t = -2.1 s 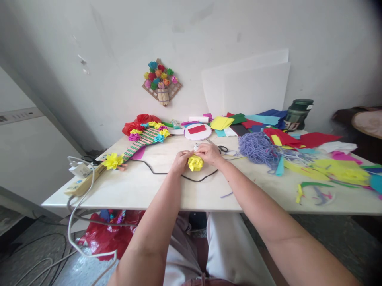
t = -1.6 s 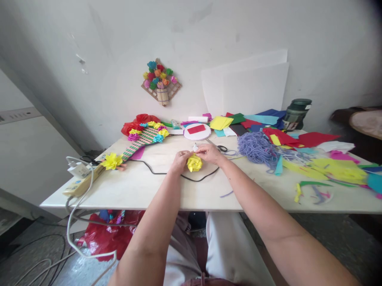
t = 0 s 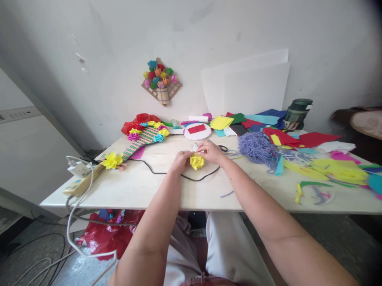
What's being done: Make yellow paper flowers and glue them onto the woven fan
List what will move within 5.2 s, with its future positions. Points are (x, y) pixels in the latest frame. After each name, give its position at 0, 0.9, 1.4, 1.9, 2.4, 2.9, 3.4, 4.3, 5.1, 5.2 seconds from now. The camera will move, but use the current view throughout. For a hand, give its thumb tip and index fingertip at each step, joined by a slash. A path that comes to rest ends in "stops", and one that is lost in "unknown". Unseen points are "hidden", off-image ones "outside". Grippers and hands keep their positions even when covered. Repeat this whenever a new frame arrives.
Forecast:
yellow paper flower: (197, 161) (197, 160) (197, 159) (198, 157) (198, 156) (196, 157) (196, 157) (184, 146) stops
white hot glue gun: (195, 147) (195, 147) (195, 147) (195, 147) (195, 147) (195, 147) (195, 147) (199, 152) (208, 144) (208, 144)
thin wooden stick: (195, 153) (195, 153) (195, 152) (196, 150) (196, 149) (196, 149) (195, 149) (193, 135) stops
left hand: (196, 153)/(193, 157) (194, 152)/(194, 155) (191, 151)/(194, 154) (192, 154)/(197, 153) (192, 147)/(197, 152) (191, 150)/(196, 151) (192, 150)/(195, 151) (176, 143)/(180, 146) (178, 143)/(182, 143) (179, 143)/(183, 143)
right hand: (197, 153)/(196, 153) (198, 152)/(197, 153) (199, 152)/(197, 153) (201, 151)/(199, 151) (201, 151)/(199, 151) (199, 151)/(197, 151) (199, 151)/(196, 151) (207, 156)/(202, 150) (209, 151)/(209, 150) (208, 151)/(209, 151)

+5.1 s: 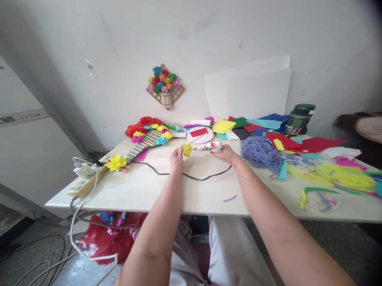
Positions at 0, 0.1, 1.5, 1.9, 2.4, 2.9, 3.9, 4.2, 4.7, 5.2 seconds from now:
yellow paper flower: (187, 149) (188, 149) (191, 152) (191, 152) (179, 148) (185, 149) (195, 156) stops
white hot glue gun: (211, 147) (211, 147) (211, 145) (211, 145) (206, 149) (203, 156) (203, 159) stops
thin wooden stick: (196, 139) (197, 139) (201, 144) (201, 144) (187, 134) (195, 137) (200, 148) stops
left hand: (181, 146)/(185, 146) (182, 146)/(186, 146) (186, 146)/(189, 150) (186, 146)/(188, 149) (171, 145)/(176, 147) (178, 145)/(182, 147) (191, 150)/(194, 151) (191, 149)/(194, 152) (195, 157)/(191, 148) (194, 157)/(191, 148)
right hand: (211, 154)/(212, 154) (210, 154)/(212, 154) (206, 153)/(208, 150) (206, 152)/(208, 150) (208, 156)/(209, 149) (208, 160)/(203, 153) (204, 152)/(199, 148) stops

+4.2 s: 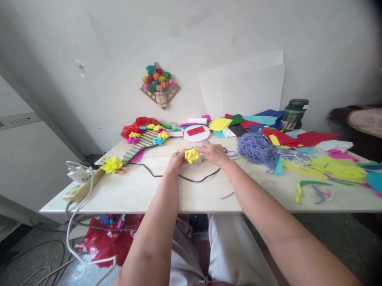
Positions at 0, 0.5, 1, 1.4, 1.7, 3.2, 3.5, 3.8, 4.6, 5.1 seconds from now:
yellow paper flower: (192, 156) (192, 155) (190, 155) (187, 153) (186, 152) (178, 151) (181, 151) (182, 151) (185, 150) (190, 151)
thin wooden stick: (196, 147) (196, 148) (196, 148) (197, 149) (198, 150) (209, 144) (215, 147) (216, 148) (226, 156) (226, 156)
left hand: (187, 149)/(191, 151) (192, 156)/(188, 148) (190, 156)/(188, 147) (187, 154)/(185, 148) (186, 154)/(184, 147) (178, 152)/(175, 145) (180, 153)/(177, 145) (181, 153)/(178, 145) (186, 153)/(182, 145) (190, 154)/(187, 146)
right hand: (201, 151)/(194, 147) (203, 151)/(194, 148) (200, 150)/(195, 146) (200, 149)/(200, 148) (202, 149)/(201, 149) (212, 144)/(210, 145) (220, 147)/(219, 148) (221, 148)/(219, 149) (192, 150)/(192, 144) (192, 155)/(191, 145)

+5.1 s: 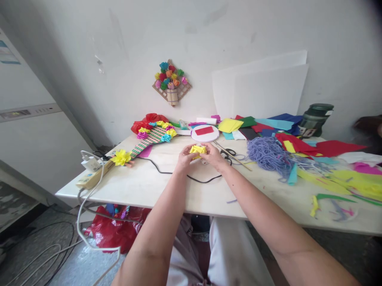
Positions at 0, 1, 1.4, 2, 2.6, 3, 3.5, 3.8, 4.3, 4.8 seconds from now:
yellow paper flower: (198, 150) (197, 147) (188, 150) (186, 152) (188, 146) (188, 147) (185, 151) stops
woven fan with paper flowers: (150, 139) (150, 139) (149, 137) (152, 136) (164, 131) (176, 138) (179, 142) stops
left hand: (198, 153)/(196, 145) (164, 141)/(166, 141) (149, 143)/(149, 141) (146, 139)/(150, 139) (157, 136)/(160, 135) (168, 143)/(172, 143) (171, 144)/(176, 143) (170, 144)/(177, 142) stops
right hand: (200, 154)/(199, 144) (198, 150)/(198, 141) (191, 151)/(190, 142) (188, 154)/(186, 146) (190, 147)/(191, 141) (191, 149)/(190, 140) (188, 151)/(185, 145) (187, 150)/(182, 143) (187, 149)/(182, 138) (188, 151)/(179, 141)

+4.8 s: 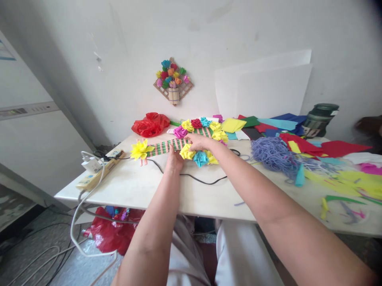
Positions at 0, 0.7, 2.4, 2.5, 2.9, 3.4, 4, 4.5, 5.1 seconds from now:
yellow paper flower: (187, 152) (186, 151) (184, 157) (187, 161) (188, 164) (192, 156) stops
white hot glue gun: (208, 160) (208, 160) (208, 160) (208, 160) (208, 160) (208, 160) (210, 158) (214, 154) (217, 137)
woven fan with paper flowers: (181, 143) (180, 143) (172, 143) (170, 143) (165, 142) (164, 141) (170, 141) stops
left hand: (171, 144)/(182, 141) (181, 149)/(182, 144) (172, 147)/(170, 143) (170, 147)/(168, 142) (166, 147)/(162, 143) (166, 146)/(161, 142) (171, 145)/(167, 139) (171, 146)/(169, 141) (172, 146)/(169, 142)
right hand: (192, 151)/(183, 141) (191, 151)/(182, 136) (189, 155)/(180, 145) (191, 158)/(183, 149) (192, 161)/(184, 154) (195, 153)/(193, 147) (217, 157)/(214, 149) (220, 158)/(219, 154) (212, 144)/(213, 147)

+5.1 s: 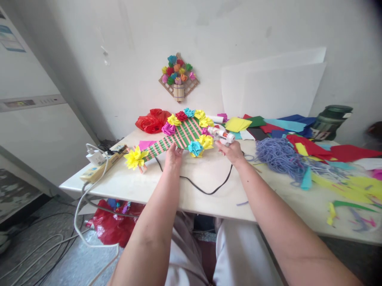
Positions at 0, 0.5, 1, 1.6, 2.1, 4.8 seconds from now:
white hot glue gun: (222, 135) (203, 147) (200, 148) (200, 148) (199, 148) (203, 146)
right hand: (216, 142)/(217, 145) (197, 155)/(202, 157) (195, 156)/(198, 157) (195, 156)/(198, 157) (194, 156)/(197, 157) (198, 154)/(201, 154)

